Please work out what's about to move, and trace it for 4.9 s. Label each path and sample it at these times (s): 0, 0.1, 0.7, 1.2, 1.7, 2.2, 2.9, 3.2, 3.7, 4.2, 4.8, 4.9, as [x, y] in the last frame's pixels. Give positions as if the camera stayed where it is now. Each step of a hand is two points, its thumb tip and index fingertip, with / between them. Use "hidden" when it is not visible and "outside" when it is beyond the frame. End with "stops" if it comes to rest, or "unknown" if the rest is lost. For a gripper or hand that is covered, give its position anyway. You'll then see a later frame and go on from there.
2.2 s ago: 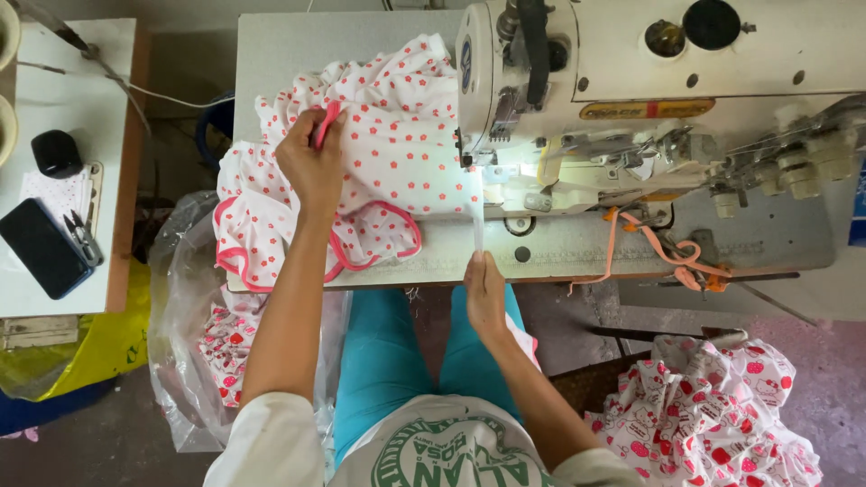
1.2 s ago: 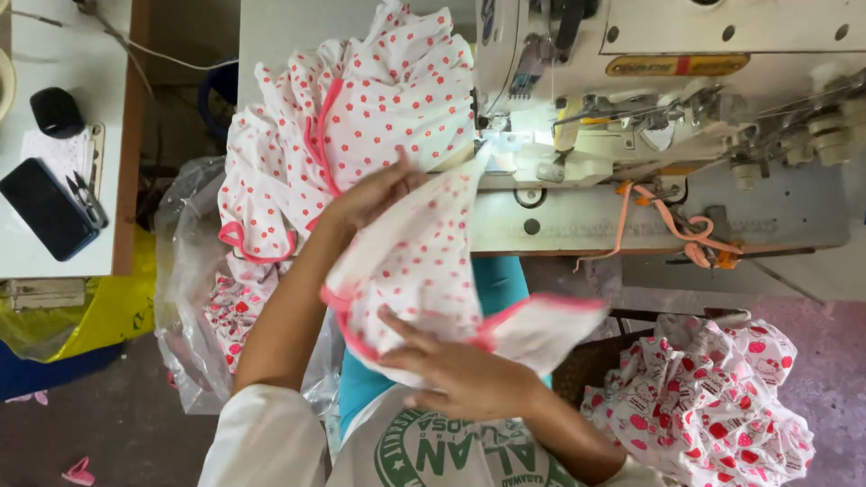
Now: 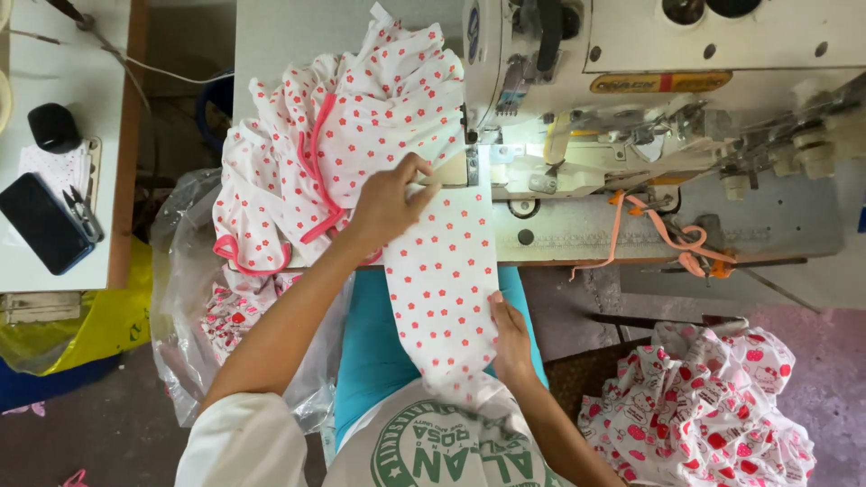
white floral garment piece with pink trim: [444, 277] [448, 270] [436, 210] [438, 194] [418, 202] [413, 163] [419, 165] [406, 148] [409, 112] [387, 130] [387, 108] [387, 108]
white floral garment piece with pink trim: hidden hidden hidden hidden hidden hidden hidden [548, 395] [548, 395] [513, 282] [425, 260] [440, 249]
left hand: [436, 187]/[427, 174] [432, 185]/[425, 168] [434, 99]/[419, 93] [425, 184]/[388, 150] [351, 158]/[350, 168] [350, 74]/[342, 91] [364, 223]/[362, 214] [342, 155]/[339, 165] [344, 65]/[337, 86] [343, 92]/[307, 88] [392, 161]/[439, 210] [413, 210]/[443, 216]
right hand: [497, 295]/[487, 298] [491, 286]/[476, 284] [483, 229]/[485, 256] [480, 202]/[469, 214] [484, 252]/[471, 271] [483, 235]/[473, 260] [489, 226]/[475, 249] [490, 308]/[480, 331] [484, 250]/[471, 268] [547, 313]/[551, 295] [450, 354]/[434, 331] [479, 288]/[473, 265]

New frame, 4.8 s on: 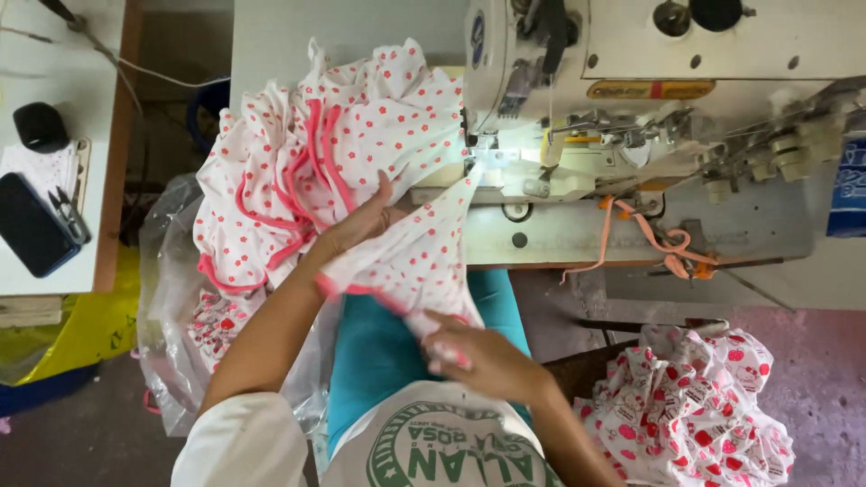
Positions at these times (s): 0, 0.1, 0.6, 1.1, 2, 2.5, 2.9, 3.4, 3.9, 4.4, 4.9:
white floral garment piece with pink trim: [419, 264] [434, 252] [440, 274] [449, 256] [446, 235] [440, 251] [437, 239] [430, 201] [430, 179] [420, 209] [423, 171]
left hand: [386, 167]/[432, 215] [407, 215]/[436, 221] [407, 154]/[404, 162] [391, 158]/[398, 178] [441, 146]/[436, 144] [422, 169]/[413, 164] [420, 172]/[409, 170] [420, 108]/[405, 107] [412, 207]/[385, 194] [353, 151]/[352, 149] [348, 61]/[346, 48]
right hand: [445, 356]/[429, 334] [472, 291]/[467, 268] [483, 270]/[487, 257] [489, 212]/[483, 214] [496, 210]/[485, 216] [500, 265]/[476, 261] [489, 267]/[482, 289] [481, 234]/[478, 260] [475, 198]/[467, 218] [486, 264]/[467, 276] [476, 230]/[473, 254]

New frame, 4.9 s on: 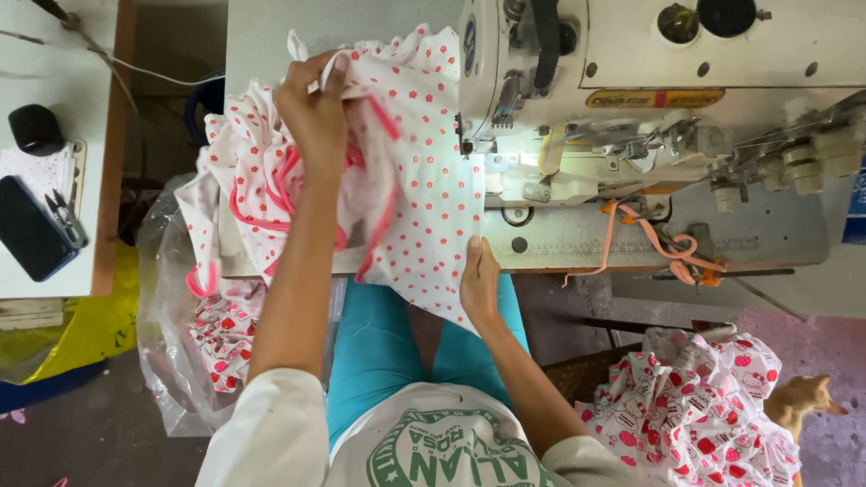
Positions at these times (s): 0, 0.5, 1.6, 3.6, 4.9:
white floral garment piece with pink trim: [419, 183] [418, 178] [411, 134] [383, 160] [383, 160]
white floral garment piece with pink trim: hidden hidden [524, 337] [486, 302] hidden
bunch of floral garments with pink trim: [250, 176] [250, 176] [282, 148] [237, 316] [237, 316]
left hand: [343, 68]/[340, 55] [361, 237]/[359, 232] [346, 98]/[349, 82] [441, 178]/[445, 193] unknown
right hand: [474, 241]/[471, 266] [479, 210]/[470, 232] [477, 242]/[470, 267] unknown

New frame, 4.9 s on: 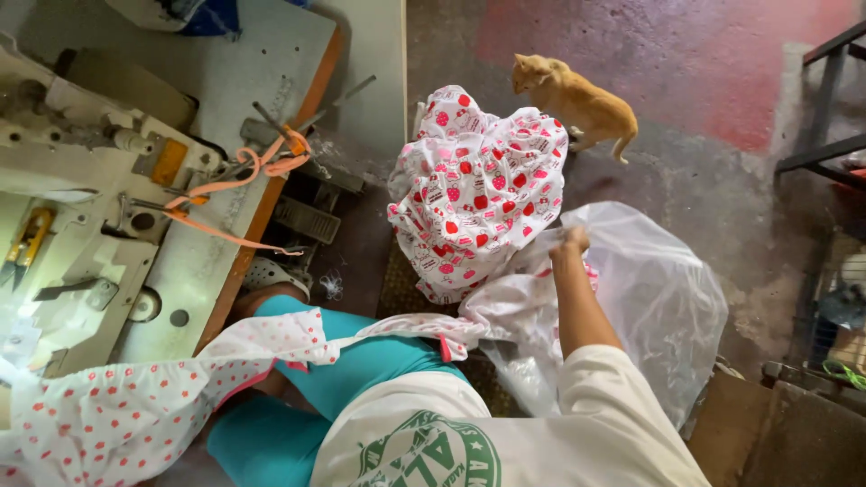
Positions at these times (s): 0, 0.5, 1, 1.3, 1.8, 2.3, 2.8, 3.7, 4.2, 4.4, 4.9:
white floral garment piece with pink trim: hidden [141, 426] [150, 399] outside [130, 462] [81, 484] [91, 484] [123, 477] [92, 477] outside [45, 476]
translucent plastic bag: [636, 311] [617, 279] [532, 433] stops
right hand: [563, 234]/[568, 233] [575, 175]/[586, 181] [278, 332]/[285, 308] [284, 415]/[291, 422] [151, 402]/[153, 403] [105, 404]/[113, 395] [118, 389]/[137, 394] [211, 405]/[238, 420] [141, 415]/[180, 421] [103, 425]/[152, 419] [120, 384]/[146, 390]

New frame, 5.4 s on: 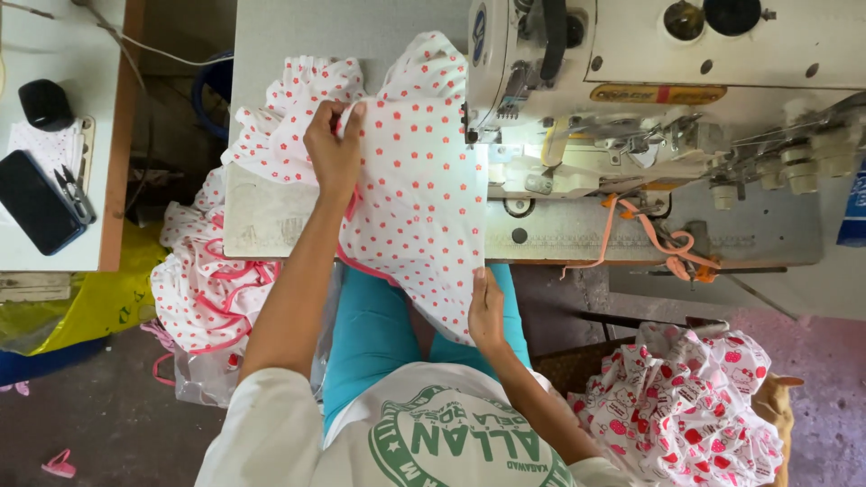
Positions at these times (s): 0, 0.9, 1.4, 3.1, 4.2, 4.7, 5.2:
white floral garment piece with pink trim: [417, 189] [423, 160] [421, 175] [390, 104] stops
white floral garment piece with pink trim: hidden hidden [556, 393] [430, 258] [439, 251] [436, 241] [429, 201]
left hand: [359, 107]/[351, 116] [376, 242]/[365, 238] [347, 169]/[339, 176] [386, 163]/[406, 194] [401, 175]/[395, 166] [409, 150]/[396, 142] [408, 94]/[390, 90]
right hand: [483, 270]/[472, 295] [480, 205]/[470, 224] [481, 310]/[472, 334] [426, 345]/[414, 336] [494, 266]/[479, 291] [479, 248]/[466, 262] [470, 255]/[464, 279]

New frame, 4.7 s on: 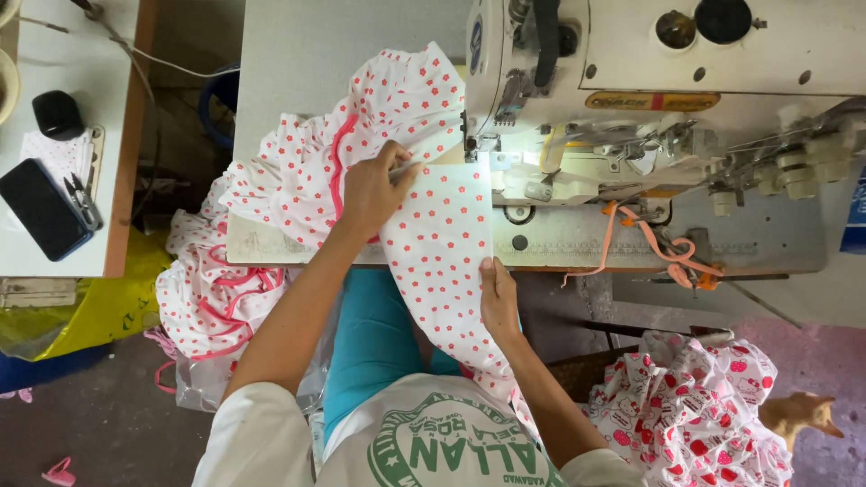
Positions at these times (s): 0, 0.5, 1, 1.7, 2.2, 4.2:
white floral garment piece with pink trim: [444, 257] [437, 217] [439, 214] [427, 204] [419, 177] [411, 121]
left hand: [418, 169]/[405, 161] [417, 114]/[400, 110] [410, 127]/[369, 93] [374, 128]/[369, 140] [377, 51]/[366, 75] [367, 106]/[374, 103]
right hand: [487, 265]/[474, 278] [479, 273]/[472, 296] [475, 240]/[479, 257] [483, 285]/[475, 311] [479, 252]/[480, 277] [635, 315]/[631, 290]

